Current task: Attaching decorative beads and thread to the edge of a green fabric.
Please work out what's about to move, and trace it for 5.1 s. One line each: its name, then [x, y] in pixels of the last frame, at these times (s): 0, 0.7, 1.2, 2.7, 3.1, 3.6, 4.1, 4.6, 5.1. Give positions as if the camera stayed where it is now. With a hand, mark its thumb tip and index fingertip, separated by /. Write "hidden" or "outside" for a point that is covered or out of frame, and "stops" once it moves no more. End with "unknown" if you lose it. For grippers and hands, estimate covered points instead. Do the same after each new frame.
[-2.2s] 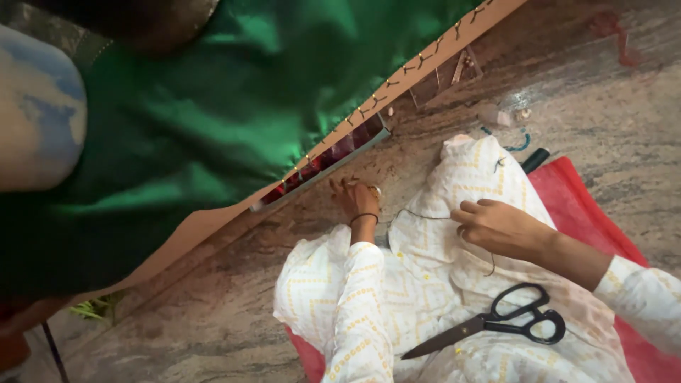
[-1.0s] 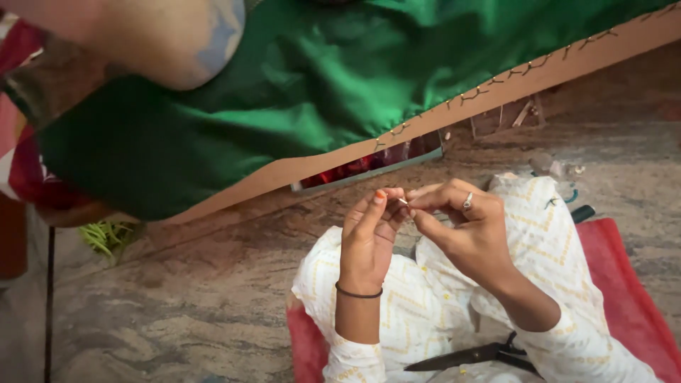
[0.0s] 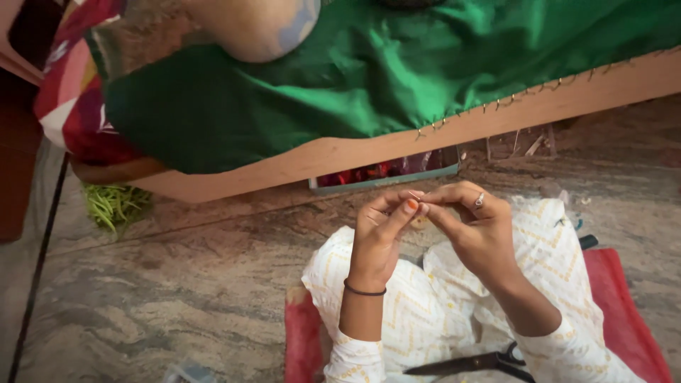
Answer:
needle with dark green thread: [418, 202] [402, 146] [401, 150] [398, 148] [397, 149] [395, 145] [405, 156] [398, 170] [433, 155]
left hand: [410, 203]/[415, 195] [391, 143]/[392, 142] [389, 146]/[391, 142] [384, 144]/[394, 151] [383, 143]/[397, 153] [380, 144]/[384, 163] [381, 144]/[394, 150] [394, 169]/[408, 162] [401, 165]/[407, 158]
right hand: [426, 209]/[428, 201] [406, 153]/[406, 149] [405, 155]/[405, 151] [403, 158]/[403, 151] [403, 158]/[402, 150] [399, 154]/[410, 147] [423, 152]/[437, 148] [406, 192]/[406, 190] [549, 180]/[549, 188]

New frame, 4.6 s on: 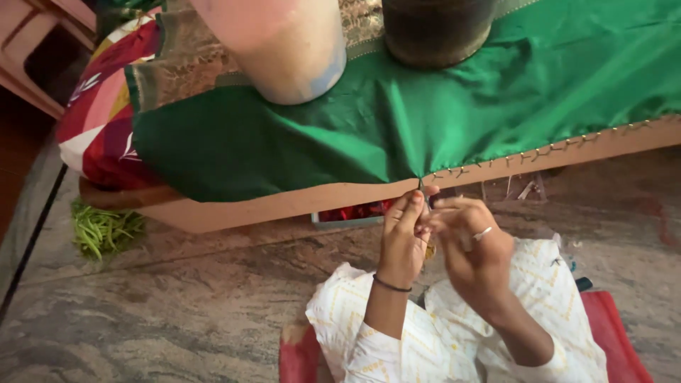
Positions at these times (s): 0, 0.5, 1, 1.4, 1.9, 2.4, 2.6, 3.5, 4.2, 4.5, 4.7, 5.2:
needle with dark green thread: [426, 199] [453, 186] [463, 193] [435, 194] [435, 202] [433, 204] [433, 203] [431, 252] [417, 226] [424, 189] [421, 185] [425, 182]
left hand: [418, 198]/[431, 192] [423, 194]/[428, 187] [420, 188]/[422, 185] [432, 216]/[428, 215] [431, 225]/[422, 222] [430, 225]/[424, 221] [426, 227]/[426, 219] [419, 188]/[427, 184] [410, 189]/[412, 192] [414, 184]/[416, 190] [410, 179]/[414, 189] [418, 183]/[416, 188]
right hand: [438, 221]/[438, 219] [566, 214]/[566, 222] [558, 211]/[555, 206] [464, 205]/[462, 195] [447, 210]/[443, 200] [448, 209]/[446, 200] [447, 227]/[441, 220] [442, 318]/[440, 315] [434, 187]/[439, 179] [438, 193]/[440, 185] [431, 195]/[433, 191] [438, 183]/[441, 178]

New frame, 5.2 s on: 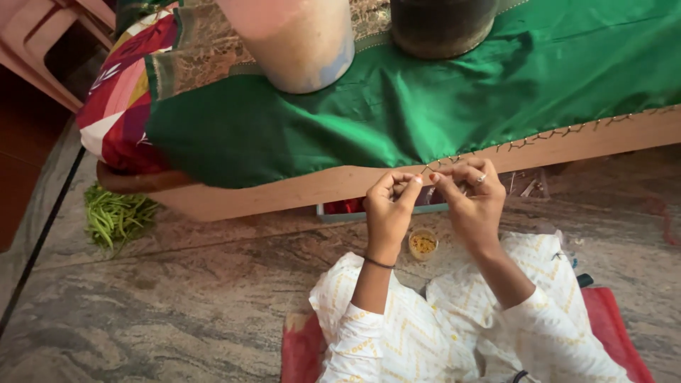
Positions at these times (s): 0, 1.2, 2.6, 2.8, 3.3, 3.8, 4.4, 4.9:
left hand: [418, 177]/[416, 182] [405, 153]/[418, 172] [416, 184]/[421, 180] [409, 193]/[411, 191] [407, 188]/[405, 193] [400, 161]/[420, 177] [418, 173]/[418, 166] [418, 169]/[416, 167]
right hand: [437, 176]/[441, 172] [429, 198]/[413, 180] [432, 191]/[435, 182] [433, 190]/[433, 188] [439, 178]/[435, 182] [429, 199]/[422, 189] [429, 171]/[429, 170] [432, 164]/[430, 166]

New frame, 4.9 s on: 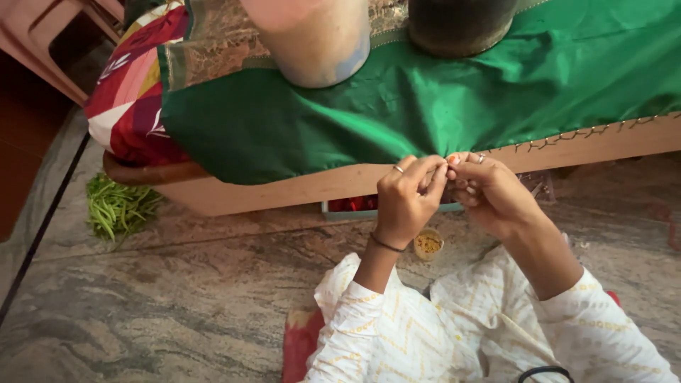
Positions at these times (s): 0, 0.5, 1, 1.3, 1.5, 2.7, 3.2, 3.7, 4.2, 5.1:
needle with dark green thread: [447, 164] [447, 165] [445, 176] [435, 182] [438, 184] [448, 173] [453, 161] [457, 164] [443, 169] [443, 182]
left hand: [443, 167]/[441, 164] [439, 164]/[438, 162] [440, 183]/[432, 167] [434, 189]/[431, 186] [438, 188]/[434, 182] [420, 174]/[431, 181] [444, 154]/[447, 163] [446, 163]/[445, 159] [435, 166]/[437, 162] [442, 186]/[441, 190]
right hand: [454, 163]/[453, 165] [459, 170]/[468, 155] [467, 170]/[468, 164] [451, 169]/[447, 172] [451, 165]/[449, 169] [463, 182]/[461, 176] [456, 174]/[454, 163] [465, 162]/[465, 161] [450, 171]/[453, 164] [451, 167]/[450, 170]

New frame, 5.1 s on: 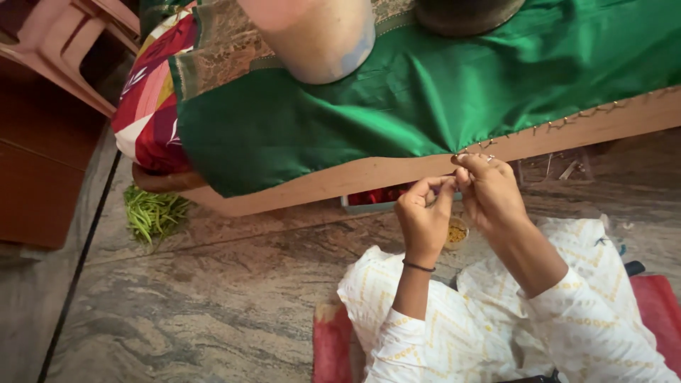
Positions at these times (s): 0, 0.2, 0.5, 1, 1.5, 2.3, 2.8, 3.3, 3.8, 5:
black scissors: [537, 379] [537, 379] [537, 379] outside [629, 224] [585, 205] [552, 363] outside outside outside
needle with dark green thread: [454, 173] [454, 172] [456, 159] [457, 162] [451, 169] [447, 172] [451, 166] [450, 161] [452, 169] [472, 164]
left hand: [452, 179]/[452, 183] [450, 179]/[448, 183] [451, 163]/[452, 157] [453, 161]/[454, 162] [448, 172]/[449, 173] [443, 174]/[443, 175] [449, 165]/[450, 164] [447, 161]/[447, 162] [443, 167]/[443, 168] [466, 164]/[466, 162]
right hand: [463, 157]/[462, 160] [469, 156]/[465, 159] [530, 323]/[537, 320] outside [601, 279]/[611, 249] [585, 252]/[603, 232] outside/[574, 368] outside [465, 174]/[456, 170] [479, 166]/[476, 165]

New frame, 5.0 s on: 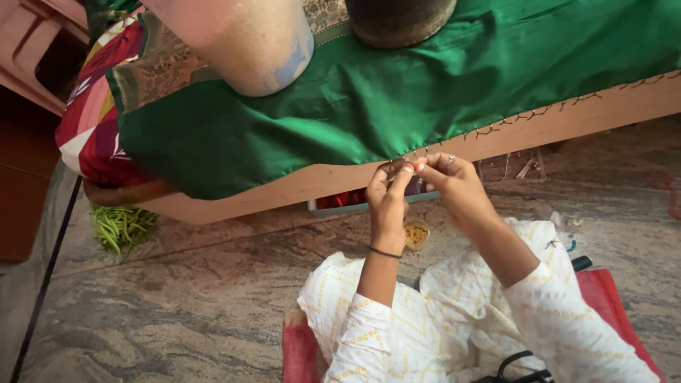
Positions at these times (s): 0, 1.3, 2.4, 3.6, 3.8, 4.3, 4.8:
needle with dark green thread: [414, 166] [440, 151] [464, 163] [501, 261] [513, 286] [482, 263] [536, 273]
left hand: [406, 166]/[408, 164] [432, 153]/[434, 152] [442, 157]/[438, 153] [454, 210]/[462, 212] [447, 237]/[446, 238] [446, 239]/[452, 244] [463, 230]/[473, 233]
right hand: [421, 167]/[419, 166] [447, 148]/[446, 140] [480, 166]/[482, 156] [579, 308]/[569, 311] [623, 290]/[611, 279] [525, 271]/[524, 264] [602, 285]/[601, 279]

